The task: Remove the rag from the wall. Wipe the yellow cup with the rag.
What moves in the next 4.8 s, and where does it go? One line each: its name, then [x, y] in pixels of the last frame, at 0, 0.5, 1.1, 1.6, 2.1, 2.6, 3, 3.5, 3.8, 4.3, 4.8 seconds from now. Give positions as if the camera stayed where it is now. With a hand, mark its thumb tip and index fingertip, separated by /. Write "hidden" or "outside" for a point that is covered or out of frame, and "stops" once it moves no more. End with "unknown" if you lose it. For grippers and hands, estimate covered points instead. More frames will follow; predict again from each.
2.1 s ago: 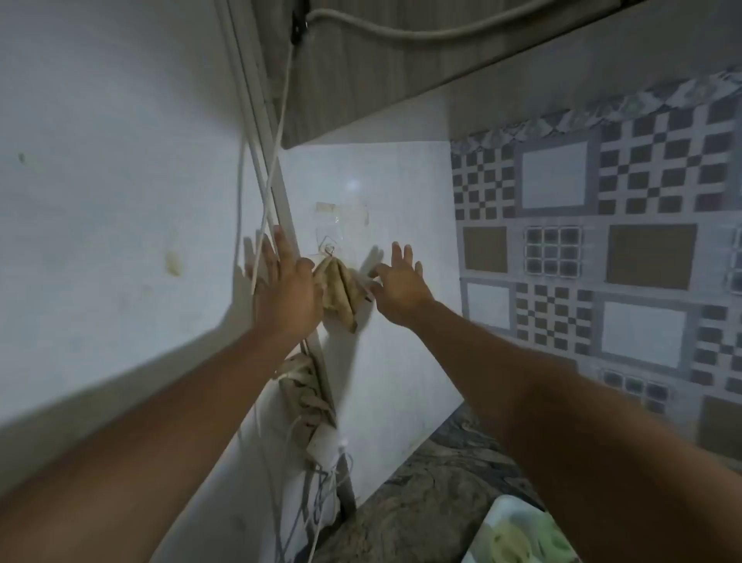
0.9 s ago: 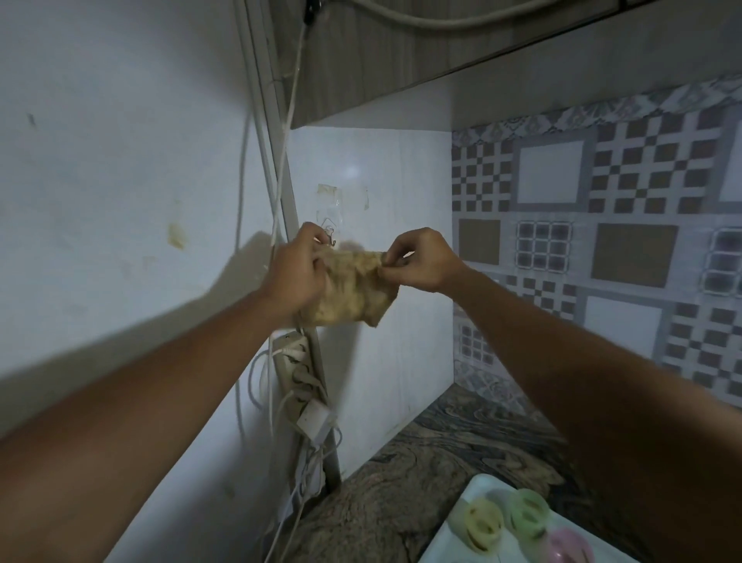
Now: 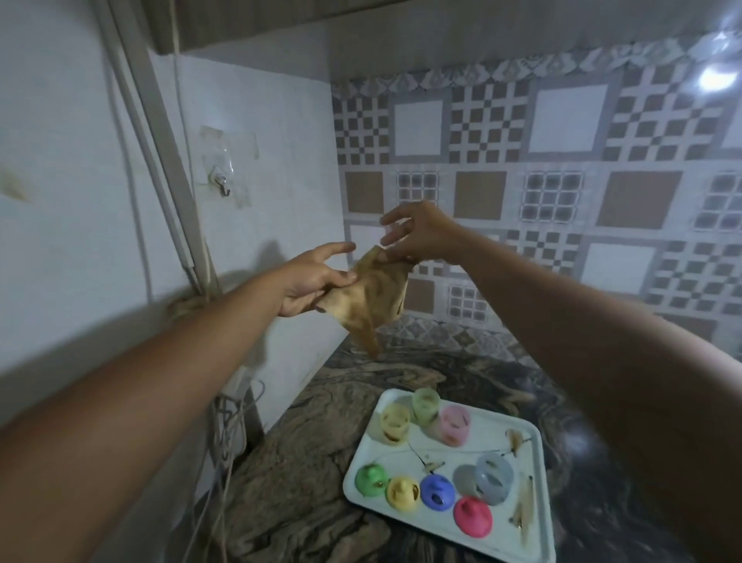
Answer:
tan rag: [371, 296] [400, 301] [427, 332] [422, 329] [416, 354] [418, 381] [433, 396] [443, 398] [436, 369] [458, 351] [471, 345]
yellow cup: [395, 423] [395, 423] [395, 423] [395, 423] [395, 423] [395, 423] [397, 424] [401, 414] [418, 373] [435, 353] [448, 351]
left hand: [356, 281]/[359, 250] [393, 284]/[409, 268] [404, 319]/[417, 294] [410, 317]/[415, 307] [400, 333]/[402, 331] [415, 358]/[411, 357] [390, 424]/[392, 414] [395, 404]/[397, 402] [419, 353]/[423, 350] [423, 332]/[429, 330] [440, 328]/[446, 328]
right hand: [379, 257]/[384, 227] [423, 275]/[411, 290] [443, 313]/[440, 320] [430, 314]/[428, 309] [424, 334]/[423, 316] [427, 374]/[425, 365] [435, 378]/[438, 386] [453, 377]/[444, 393] [426, 379]/[428, 364] [431, 376]/[438, 357] [440, 370]/[470, 339]

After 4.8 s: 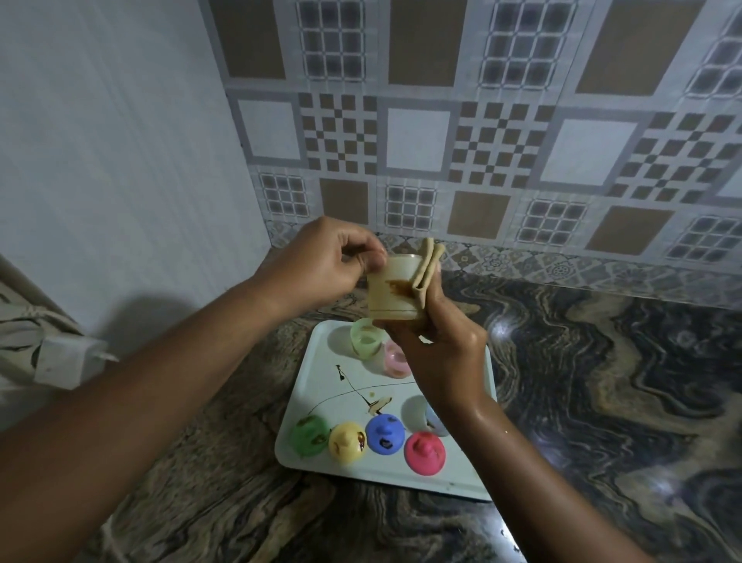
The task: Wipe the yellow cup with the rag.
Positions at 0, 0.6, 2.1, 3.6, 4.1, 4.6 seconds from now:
tan rag: [427, 279] [407, 286] [427, 288] [429, 280] [431, 278] [445, 271]
yellow cup: [394, 287] [383, 296] [397, 292] [403, 294] [404, 290] [407, 277]
left hand: [383, 260]/[393, 261] [389, 263]/[396, 264] [405, 256]/[410, 255] [424, 250]/[425, 255] [419, 250]/[415, 255] [402, 237]/[408, 241]
right hand: [386, 318]/[425, 270] [372, 325]/[417, 262] [379, 325]/[425, 269] [386, 318]/[438, 261] [388, 314]/[437, 257] [387, 308]/[438, 261]

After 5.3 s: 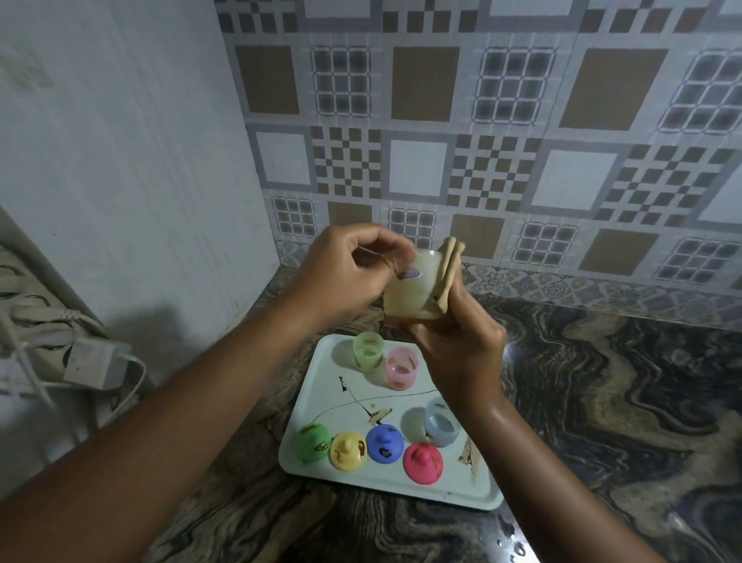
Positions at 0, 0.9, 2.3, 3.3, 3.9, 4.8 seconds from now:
tan rag: [448, 279] [452, 266] [454, 261] [453, 256] [456, 259] [421, 268]
yellow cup: [414, 284] [419, 277] [417, 260] [418, 252] [418, 260] [397, 263]
left hand: [411, 252]/[414, 249] [422, 251]/[422, 243] [391, 235]/[404, 227] [395, 238]/[407, 215] [408, 225]/[414, 229] [396, 236]/[402, 225]
right hand: [399, 308]/[436, 265] [390, 304]/[437, 258] [412, 291]/[461, 248] [416, 283]/[464, 238] [400, 292]/[438, 259] [433, 277]/[436, 249]

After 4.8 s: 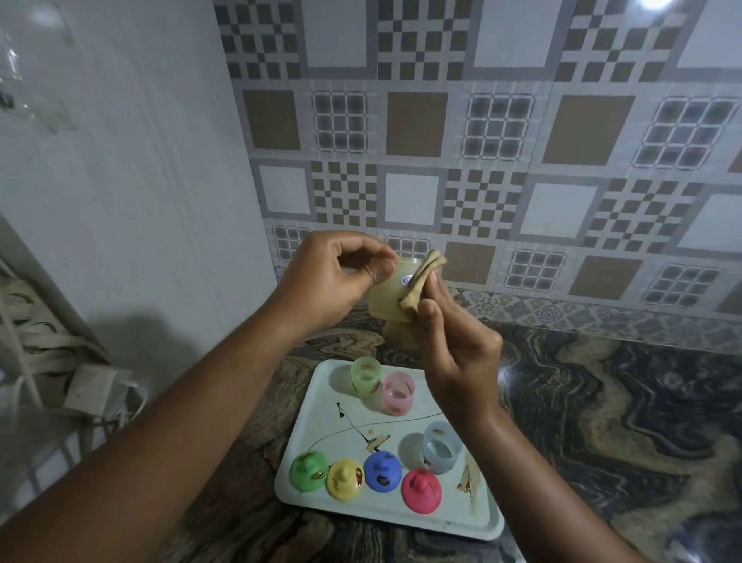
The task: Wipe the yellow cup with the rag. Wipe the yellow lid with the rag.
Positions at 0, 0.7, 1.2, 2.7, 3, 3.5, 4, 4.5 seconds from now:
tan rag: [415, 295] [401, 292] [384, 297] [375, 324] [372, 337] [375, 466] [378, 481] [379, 440]
yellow cup: [393, 290] [379, 290] [362, 288] [347, 338] stops
yellow lid: [344, 478] [344, 478] [344, 478] [344, 478] [344, 478] [349, 481] [352, 470] [369, 412]
left hand: [392, 265]/[397, 255] [374, 268]/[381, 256] [355, 267]/[360, 257] [341, 344]/[343, 333] [343, 341]/[343, 333] [342, 474]/[349, 463] [342, 459]/[351, 453] [352, 410]/[363, 402]
right hand: [426, 303]/[429, 277] [396, 309]/[414, 274] [391, 308]/[398, 269] [382, 314]/[381, 313] [381, 318]/[379, 313] [367, 459]/[377, 436] [369, 467]/[378, 439] [392, 413]/[388, 386]

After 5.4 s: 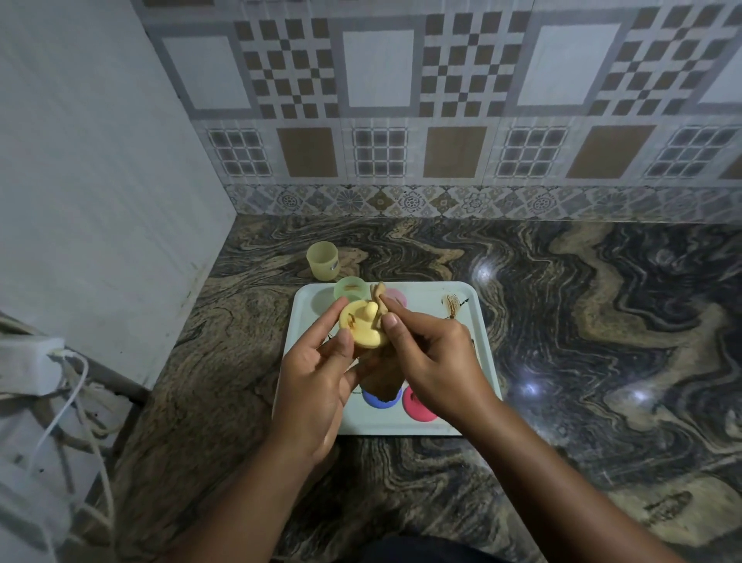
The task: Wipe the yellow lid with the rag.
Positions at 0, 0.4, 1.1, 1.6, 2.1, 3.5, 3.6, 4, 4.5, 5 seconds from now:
tan rag: [381, 354] [383, 350] [381, 348] [381, 348] [389, 347] [382, 346] [382, 346] [379, 352] [382, 346] [367, 253]
yellow lid: [363, 324] [361, 318] [358, 315] [358, 307] [365, 316] [361, 316] [362, 314] [361, 319] [359, 326] [320, 283]
left hand: [355, 334]/[352, 301] [352, 328]/[350, 298] [356, 330]/[348, 296] [359, 330]/[342, 291] [358, 331]/[349, 293] [343, 323]/[344, 296] [348, 323]/[351, 294] [339, 323]/[347, 294] [351, 330]/[352, 312] [317, 279]/[313, 265]
right hand: [390, 318]/[381, 296] [391, 308]/[381, 291] [387, 313]/[377, 290] [387, 307]/[378, 287] [397, 298]/[388, 281] [389, 298]/[380, 280] [392, 292]/[382, 276] [386, 304]/[382, 284] [388, 301]/[383, 283] [370, 264]/[368, 238]

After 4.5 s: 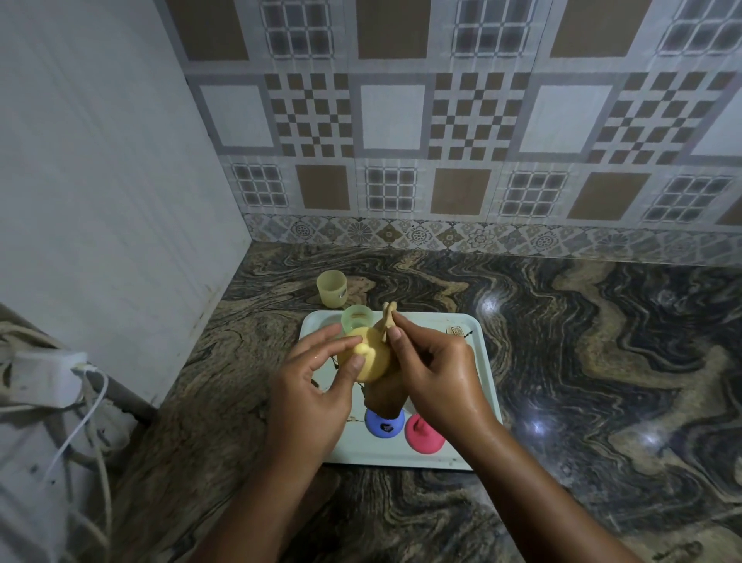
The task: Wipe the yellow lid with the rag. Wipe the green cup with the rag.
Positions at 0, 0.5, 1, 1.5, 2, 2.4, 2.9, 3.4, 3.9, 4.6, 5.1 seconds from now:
tan rag: [387, 374] [377, 284] [356, 257] [361, 252] [367, 254] [373, 284] [382, 334] [393, 320] [406, 294] [424, 299] [451, 301]
yellow lid: [368, 353] [331, 311] [331, 279] [336, 274] [341, 271] [338, 271] [334, 271] [334, 271] hidden hidden hidden
green cup: [357, 319] [357, 319] [357, 319] [357, 319] [357, 319] [357, 319] [356, 322] [353, 310] [374, 283] [397, 312] [423, 312]
left hand: [359, 356]/[361, 339] [328, 307]/[325, 293] [327, 272]/[324, 267] [327, 273]/[327, 267] [340, 275]/[335, 266] [339, 277]/[348, 270] [341, 336]/[348, 332] [338, 307]/[346, 298] [356, 267]/[359, 256] [399, 275]/[398, 270] [408, 273]/[410, 263]
right hand: [395, 330]/[391, 312] [379, 294]/[378, 270] [355, 256]/[355, 254] [362, 255]/[362, 246] [370, 253]/[370, 246] [378, 255]/[386, 247] [387, 317]/[386, 292] [396, 303]/[388, 282] [363, 339]/[398, 264] [380, 341]/[425, 281] [400, 343]/[451, 279]

